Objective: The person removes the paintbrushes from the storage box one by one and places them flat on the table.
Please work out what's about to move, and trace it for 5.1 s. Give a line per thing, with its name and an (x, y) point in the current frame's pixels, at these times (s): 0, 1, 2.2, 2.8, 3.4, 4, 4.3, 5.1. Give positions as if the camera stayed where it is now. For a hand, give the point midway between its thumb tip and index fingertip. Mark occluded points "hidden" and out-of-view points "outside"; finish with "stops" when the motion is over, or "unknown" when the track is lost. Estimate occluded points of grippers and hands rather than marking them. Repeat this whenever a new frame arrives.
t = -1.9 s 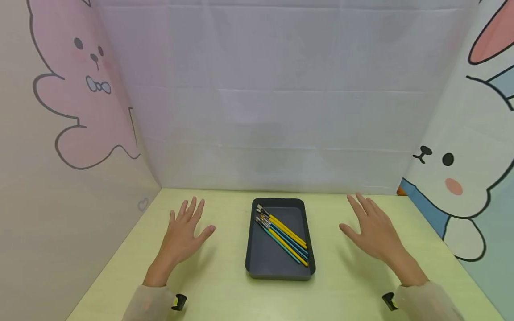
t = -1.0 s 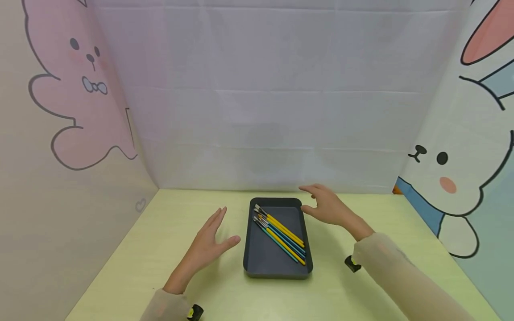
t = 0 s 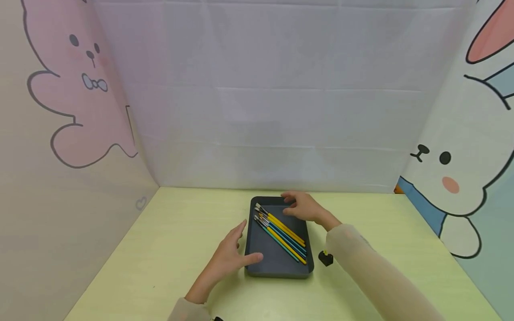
yellow paintbrush: (282, 225) (282, 225) (281, 224) (281, 219) (297, 205) (322, 217) (326, 223) (328, 235)
left hand: (252, 236) (255, 246) stops
right hand: (281, 203) (277, 211) (277, 221) (278, 217) (294, 203) (319, 214) (323, 220) (327, 230)

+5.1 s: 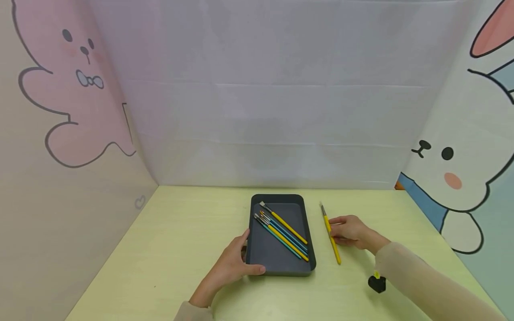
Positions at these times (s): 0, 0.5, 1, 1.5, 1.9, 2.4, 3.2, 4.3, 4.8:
yellow paintbrush: (330, 233) (327, 233) (328, 234) (326, 233) (315, 215) stops
right hand: (328, 228) (327, 229) (327, 230) (328, 228) (327, 223) (303, 202) (282, 207) (277, 217) (278, 219)

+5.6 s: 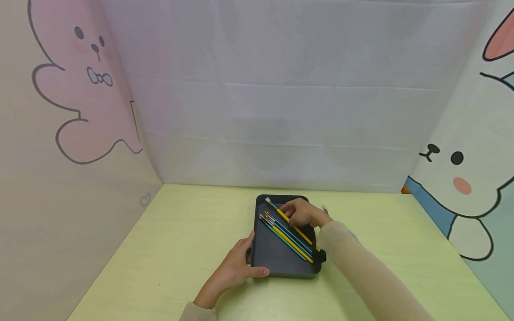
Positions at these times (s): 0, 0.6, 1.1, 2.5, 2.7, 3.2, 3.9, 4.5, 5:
yellow paintbrush: (289, 221) (292, 214) (317, 210) (344, 224) (345, 224) (345, 229) (353, 221) (353, 218) (356, 215)
right hand: (284, 219) (287, 208) (311, 203) (340, 218) (341, 219) (341, 223) (339, 226) stops

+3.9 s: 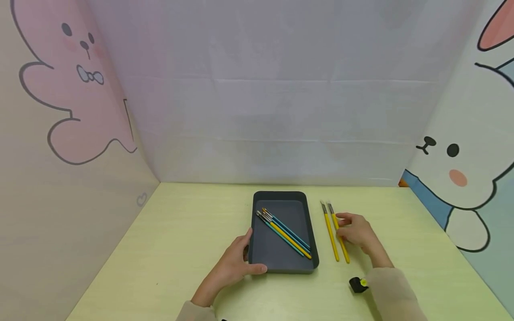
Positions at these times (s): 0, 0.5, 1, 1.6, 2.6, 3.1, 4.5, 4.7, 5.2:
light teal paintbrush: (288, 229) (288, 229) (288, 229) (288, 229) (288, 229) (288, 229) (287, 226) (287, 223) (292, 210)
right hand: (336, 224) (335, 225) (334, 225) (330, 218) (287, 212) (281, 217) (282, 221) (282, 218) (288, 205)

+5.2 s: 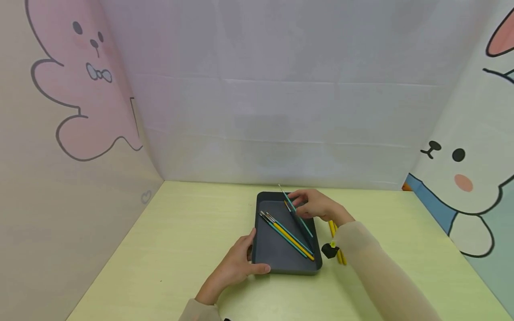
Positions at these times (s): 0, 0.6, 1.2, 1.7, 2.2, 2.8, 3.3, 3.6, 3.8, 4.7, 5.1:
light teal paintbrush: (296, 210) (319, 204) (342, 218) (348, 224) (348, 228) (348, 230) (346, 231) (345, 230) (345, 231) (338, 230) (338, 230)
right hand: (292, 205) (316, 199) (338, 210) (344, 217) (343, 221) (343, 224) (343, 227) (342, 227) (341, 226) (318, 212) (299, 208)

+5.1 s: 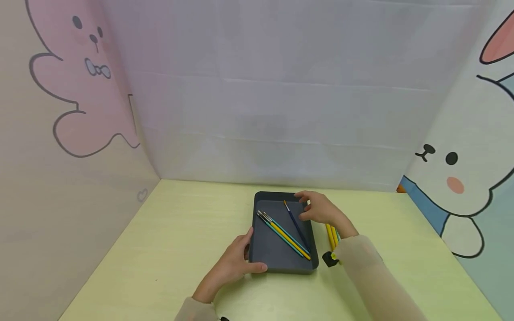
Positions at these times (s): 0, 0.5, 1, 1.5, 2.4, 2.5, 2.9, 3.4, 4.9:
dark blue paintbrush: (296, 225) (296, 225) (292, 217) (290, 217) (298, 217) (300, 213) (318, 212) (342, 223) (346, 232)
right hand: (296, 207) (290, 211) (289, 218) (287, 217) (290, 205) (293, 204) (312, 201) (337, 209) (342, 222)

